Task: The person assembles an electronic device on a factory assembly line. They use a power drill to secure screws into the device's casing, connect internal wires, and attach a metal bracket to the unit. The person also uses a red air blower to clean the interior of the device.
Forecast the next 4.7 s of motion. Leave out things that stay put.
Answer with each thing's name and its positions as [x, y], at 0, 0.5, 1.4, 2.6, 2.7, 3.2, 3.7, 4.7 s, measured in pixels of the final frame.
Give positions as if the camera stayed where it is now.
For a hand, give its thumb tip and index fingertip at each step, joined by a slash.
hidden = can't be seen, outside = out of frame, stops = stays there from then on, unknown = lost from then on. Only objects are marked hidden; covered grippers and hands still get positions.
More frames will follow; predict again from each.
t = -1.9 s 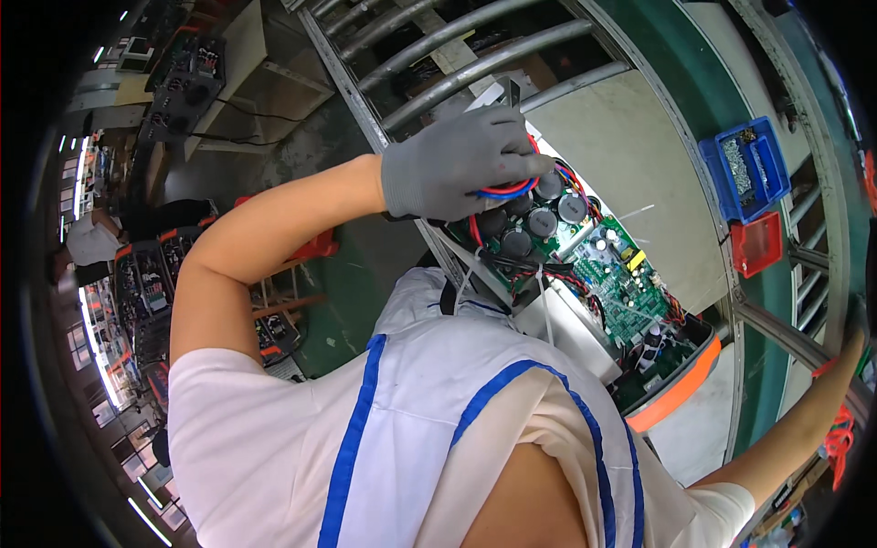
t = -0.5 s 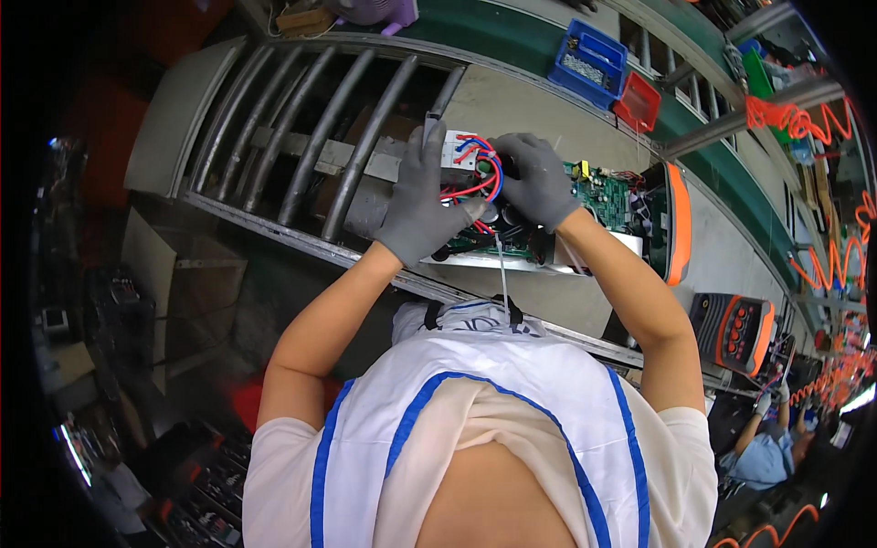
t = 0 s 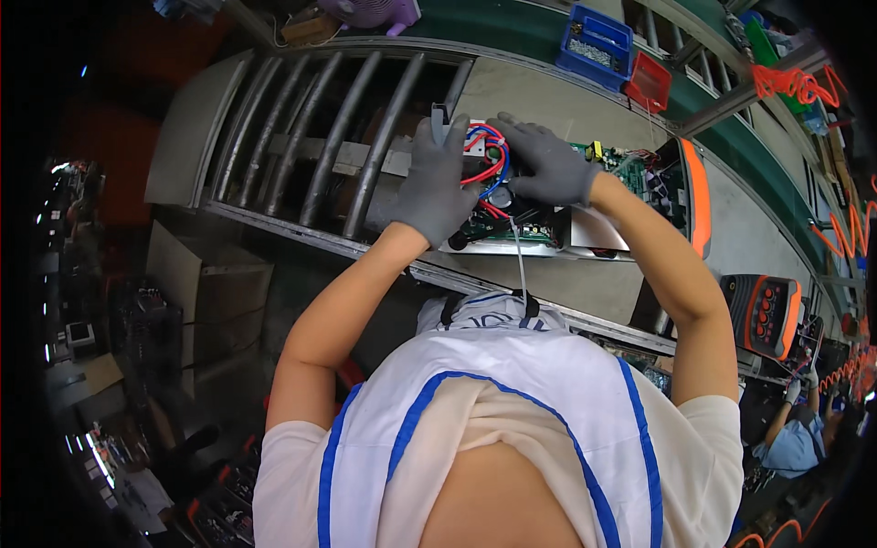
open electronic unit with orange panel: [569, 192] [574, 193] [569, 201] [547, 168] [543, 165] [512, 141] [552, 179] [565, 196]
left hand: [469, 181]/[463, 117] [460, 193]/[460, 148] [464, 201]/[454, 160] [440, 86]/[456, 77] [428, 82]/[449, 77] [413, 67]/[419, 61] [420, 107]/[413, 84] [460, 237]/[426, 183]
right hand: [503, 172]/[489, 125] [485, 164]/[486, 126] [576, 201]/[601, 164] [612, 297]/[641, 296] [625, 307]/[650, 306] [595, 458]/[597, 452] [671, 425]/[685, 428] [691, 425]/[688, 421]

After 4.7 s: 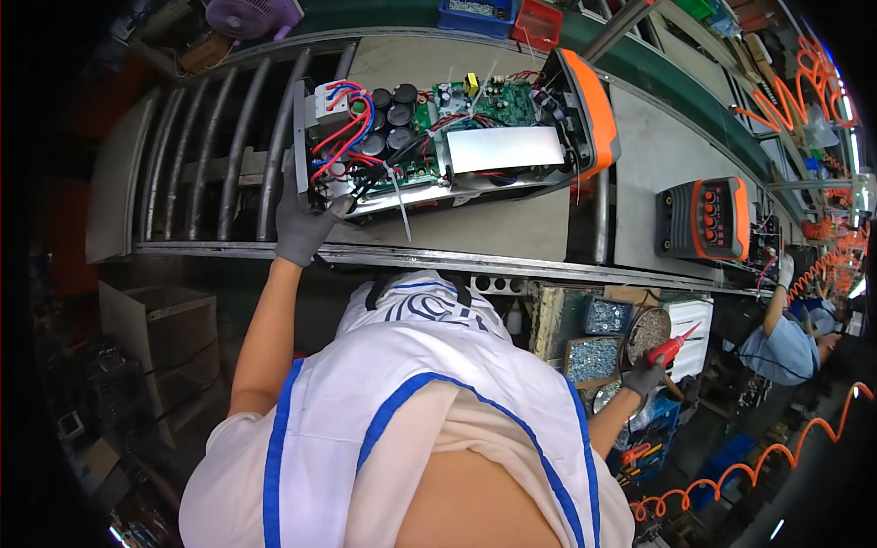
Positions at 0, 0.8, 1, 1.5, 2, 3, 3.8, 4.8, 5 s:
open electronic unit with orange panel: [449, 137] [447, 131] [446, 131] [460, 155] [461, 159] [448, 130] [452, 136] stops
red squeeze bottle with nozzle: [666, 349] [568, 148] [560, 131] [555, 108] [559, 115] [564, 122] stops
left hand: [350, 202]/[310, 159] [342, 204]/[308, 156] [345, 206]/[311, 159] [328, 210]/[322, 198] [331, 217]/[321, 202] [350, 205]/[313, 160] [351, 216]/[312, 167] [338, 221]/[308, 177] [338, 221]/[309, 178]
right hand: [664, 354]/[660, 351] [556, 166]/[597, 152] [555, 152]/[590, 136] [556, 136]/[592, 121] [559, 139]/[590, 124] [564, 137]/[593, 129] [562, 142]/[592, 137] [551, 142]/[588, 132] [552, 142]/[586, 131]

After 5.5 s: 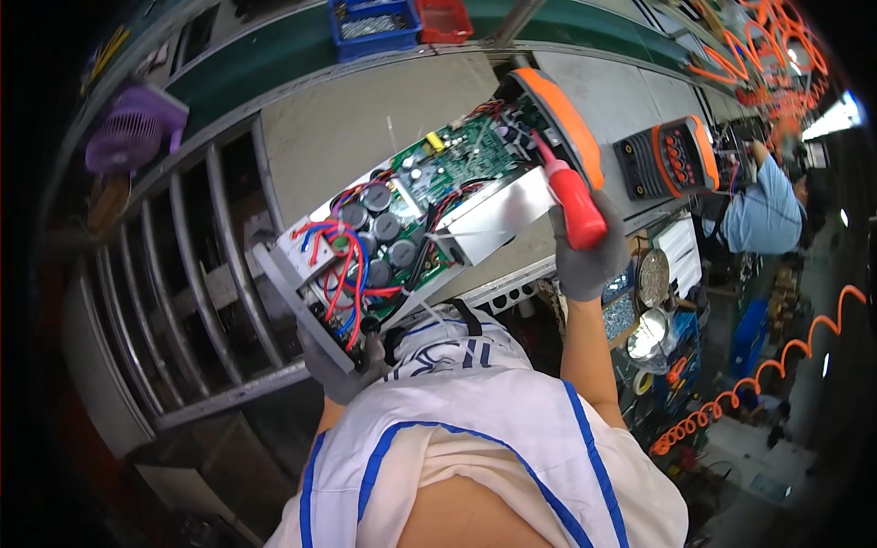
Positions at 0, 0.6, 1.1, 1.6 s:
open electronic unit with orange panel: [428, 205] [424, 200] [424, 206] [408, 216]
red squeeze bottle with nozzle: [575, 204] [511, 176] [511, 182] [525, 181]
left hand: [369, 332]/[314, 312] [375, 326]/[315, 302] [387, 335]/[325, 308] [387, 333]/[323, 306]
right hand: [553, 209]/[597, 193] [521, 189]/[514, 155] [523, 198]/[514, 164] [533, 192]/[524, 155]

